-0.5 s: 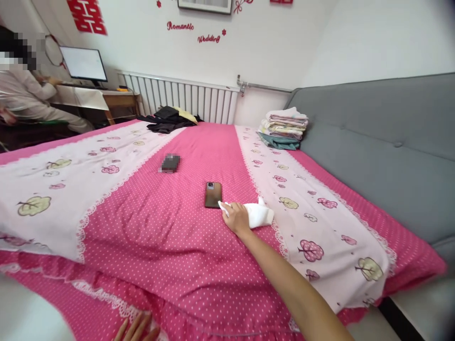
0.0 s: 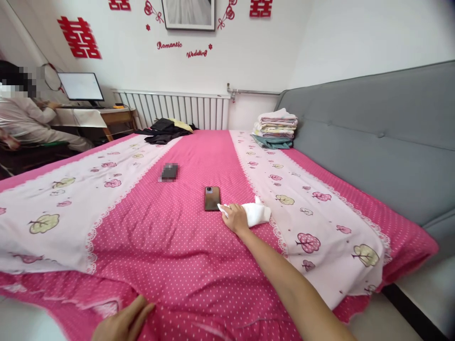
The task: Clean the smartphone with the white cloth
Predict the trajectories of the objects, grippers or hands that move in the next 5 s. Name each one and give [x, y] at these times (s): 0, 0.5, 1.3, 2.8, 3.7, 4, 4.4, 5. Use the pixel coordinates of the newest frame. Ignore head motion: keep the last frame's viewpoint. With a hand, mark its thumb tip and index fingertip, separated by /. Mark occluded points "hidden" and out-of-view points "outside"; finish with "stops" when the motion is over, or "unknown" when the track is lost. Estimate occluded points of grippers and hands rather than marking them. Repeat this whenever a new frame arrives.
smartphone with iridescent back: [213, 198] [213, 198] [212, 199] [219, 185] [213, 179] [215, 180] [223, 184] [223, 189]
white cloth: [254, 213] [253, 214] [251, 213] [242, 176] [237, 171] [238, 171] [233, 169] [235, 174]
right hand: [224, 213]/[220, 206] [224, 212]/[220, 206] [223, 212]/[220, 206] [224, 172]/[222, 170] [218, 178]/[214, 176] [218, 176]/[215, 174] [229, 165]/[227, 161] [228, 165]/[224, 167]

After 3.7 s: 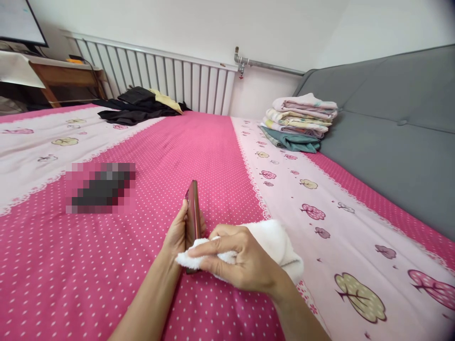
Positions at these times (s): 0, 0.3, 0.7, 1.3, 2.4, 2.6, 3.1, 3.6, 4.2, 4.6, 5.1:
smartphone with iridescent back: [193, 224] [196, 230] [215, 256] [215, 284] [207, 282] [208, 282] [211, 283] [211, 264] [200, 236] [195, 228] [188, 218]
white cloth: [268, 245] [270, 246] [252, 230] [266, 271] [248, 266] [252, 269] [253, 269] [251, 253] [267, 252] stops
left hand: [190, 201]/[195, 214] [193, 201]/[198, 217] [217, 212]/[225, 221] [229, 242]/[224, 254] [220, 244]/[219, 247] unknown
right hand: [199, 265]/[188, 253] [200, 260]/[190, 247] [239, 212]/[234, 195] [237, 222]/[223, 218] [240, 247]/[220, 238] [232, 229]/[216, 221] [230, 216]/[218, 231] [243, 211]/[227, 201] [205, 241]/[192, 225] [202, 248]/[190, 234] [206, 241]/[195, 232]

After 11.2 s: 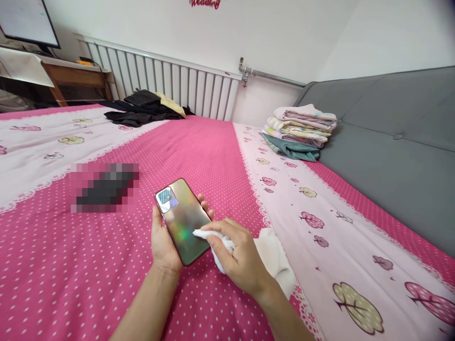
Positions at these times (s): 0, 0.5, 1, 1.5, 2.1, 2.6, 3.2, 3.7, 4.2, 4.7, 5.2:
smartphone with iridescent back: [185, 221] [185, 221] [185, 221] [185, 221] [189, 222] [218, 239] [216, 240] [194, 220] [195, 205] [186, 213] [186, 215]
white cloth: [270, 256] [270, 257] [270, 257] [270, 256] [271, 257] [277, 260] [275, 257] [266, 255] [276, 261] [233, 268] [238, 268]
left hand: [161, 206]/[195, 195] [161, 205]/[195, 195] [162, 205]/[195, 195] [161, 205]/[195, 195] [164, 204]/[205, 197] [203, 209]/[233, 213] [205, 210]/[232, 214] [173, 204]/[206, 202] [163, 197]/[200, 193] [159, 204]/[197, 190] [158, 208]/[196, 196]
right hand: [210, 237]/[200, 231] [210, 236]/[200, 232] [210, 237]/[200, 232] [211, 237]/[201, 231] [211, 235]/[202, 227] [231, 218]/[224, 207] [218, 227]/[211, 217] [201, 270]/[192, 250] [224, 233]/[220, 223] [218, 222]/[218, 230] [229, 220]/[224, 206]

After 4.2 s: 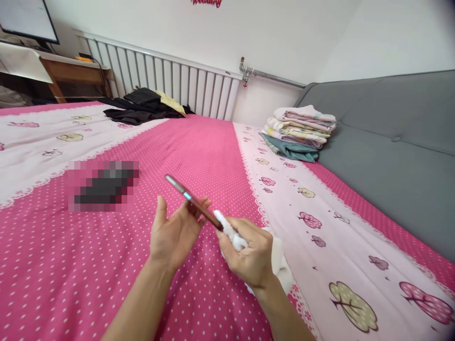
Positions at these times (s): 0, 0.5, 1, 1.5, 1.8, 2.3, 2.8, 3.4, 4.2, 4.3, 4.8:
smartphone with iridescent back: [195, 204] [185, 211] [185, 213] [186, 213] [187, 213] [190, 215] [198, 218] [205, 221] [209, 224] [209, 225] [214, 228]
white cloth: [274, 260] [231, 266] [236, 266] [236, 277] [237, 277] [237, 278] [264, 262] [237, 277] [233, 276] [271, 267] [270, 264]
left hand: [162, 196]/[199, 192] [159, 202]/[197, 189] [157, 207]/[195, 195] [161, 204]/[202, 195] [162, 204]/[203, 196] [165, 204]/[205, 198] [178, 208]/[220, 209] [188, 209]/[219, 210] [192, 210]/[222, 214] [193, 210]/[222, 214] [200, 209]/[229, 213]
right hand: [223, 232]/[220, 222] [218, 220]/[217, 229] [228, 218]/[223, 205] [216, 233]/[208, 222] [218, 229]/[210, 222] [216, 232]/[208, 225] [209, 237]/[200, 229] [221, 227]/[213, 215] [220, 231]/[210, 214] stops

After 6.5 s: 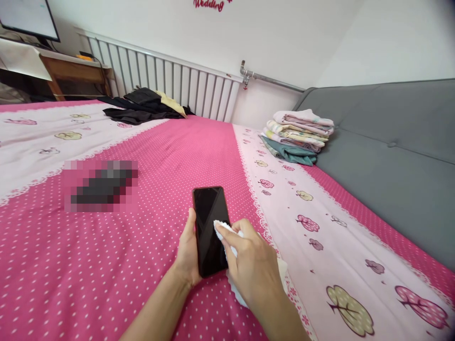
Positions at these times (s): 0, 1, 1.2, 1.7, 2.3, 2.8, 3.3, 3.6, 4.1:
smartphone with iridescent back: [212, 230] [218, 235] [217, 234] [215, 234] [221, 236] [209, 229] [210, 231] [218, 237] [217, 237]
white cloth: [235, 282] [240, 288] [269, 267] [228, 239] [247, 288] [227, 250] [228, 254] [239, 243] [237, 242]
left hand: [197, 210]/[223, 220] [205, 212]/[233, 224] [205, 212]/[235, 225] [203, 211]/[229, 222] [210, 214]/[239, 223] [195, 209]/[224, 221] [197, 209]/[226, 221] [205, 212]/[233, 225] [205, 212]/[232, 225]
right hand: [230, 240]/[215, 226] [232, 235]/[219, 219] [219, 248]/[200, 235] [226, 237]/[217, 223] [238, 223]/[231, 215] [222, 246]/[211, 238] [224, 249]/[216, 245] [232, 236]/[224, 229] [230, 236]/[220, 228]

